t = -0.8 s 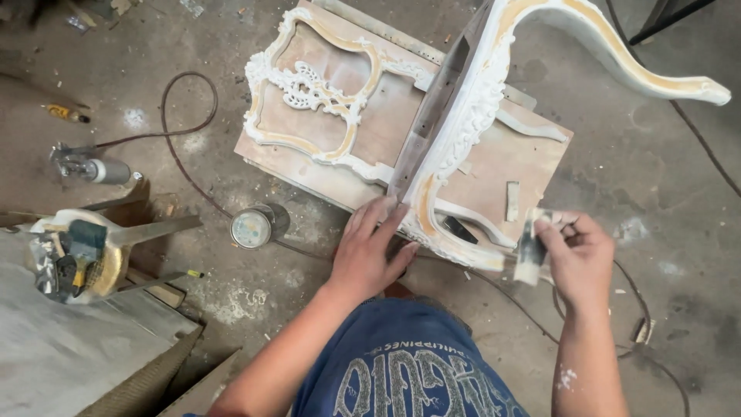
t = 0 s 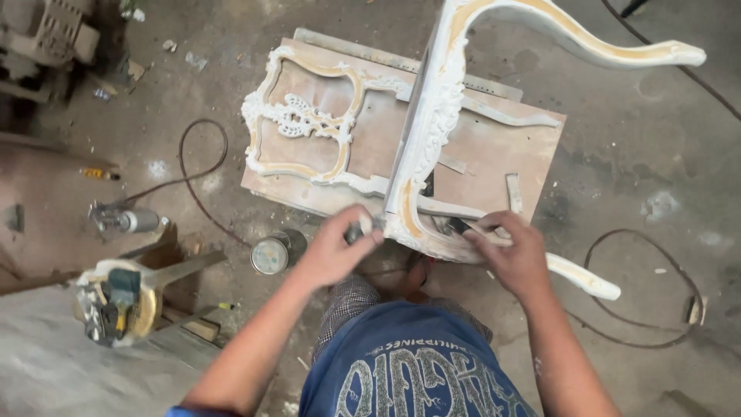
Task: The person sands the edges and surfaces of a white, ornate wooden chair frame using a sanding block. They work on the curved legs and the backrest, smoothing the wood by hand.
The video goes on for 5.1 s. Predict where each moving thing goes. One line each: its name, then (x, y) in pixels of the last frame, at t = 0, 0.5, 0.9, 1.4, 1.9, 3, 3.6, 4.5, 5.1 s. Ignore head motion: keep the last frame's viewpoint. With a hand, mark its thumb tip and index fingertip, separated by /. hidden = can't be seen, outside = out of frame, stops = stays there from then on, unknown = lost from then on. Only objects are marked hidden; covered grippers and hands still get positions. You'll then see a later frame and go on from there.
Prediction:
black and white sandpaper piece: (361, 227) (406, 205) (405, 203) hidden hidden hidden (385, 198) (382, 206) hidden
small folded grey sandpaper: (491, 235) (487, 217) (489, 216) (491, 215) (490, 215) (491, 217) (498, 217) (495, 220) (497, 224)
left hand: (382, 238)/(372, 236) (397, 208)/(406, 203) (394, 204)/(403, 197) (396, 207)/(400, 202) (392, 210)/(399, 207) (403, 161)/(408, 158) (381, 210)/(386, 195) (389, 226)/(402, 205) (395, 205)/(409, 185)
right hand: (469, 236)/(479, 225) (468, 204)/(485, 212) (471, 208)/(485, 214) (475, 209)/(488, 212) (474, 211)/(488, 213) (474, 210)/(488, 212) (479, 212)/(493, 215) (481, 215)/(490, 224) (479, 219)/(490, 223)

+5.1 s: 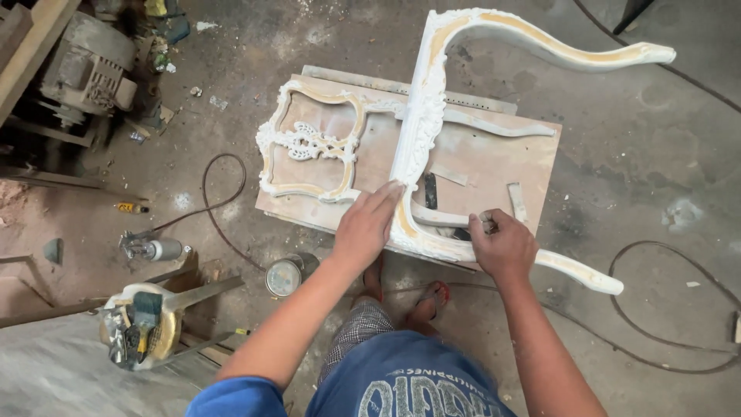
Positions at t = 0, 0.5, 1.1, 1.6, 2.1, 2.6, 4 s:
black and white sandpaper piece: hidden hidden hidden hidden hidden (376, 175) (392, 174)
left hand: (388, 209)/(400, 190) (394, 212)/(401, 187) (417, 180)/(418, 160) (414, 156)/(418, 136) (389, 188)/(406, 169) (385, 192)/(398, 181) (389, 197)/(395, 193)

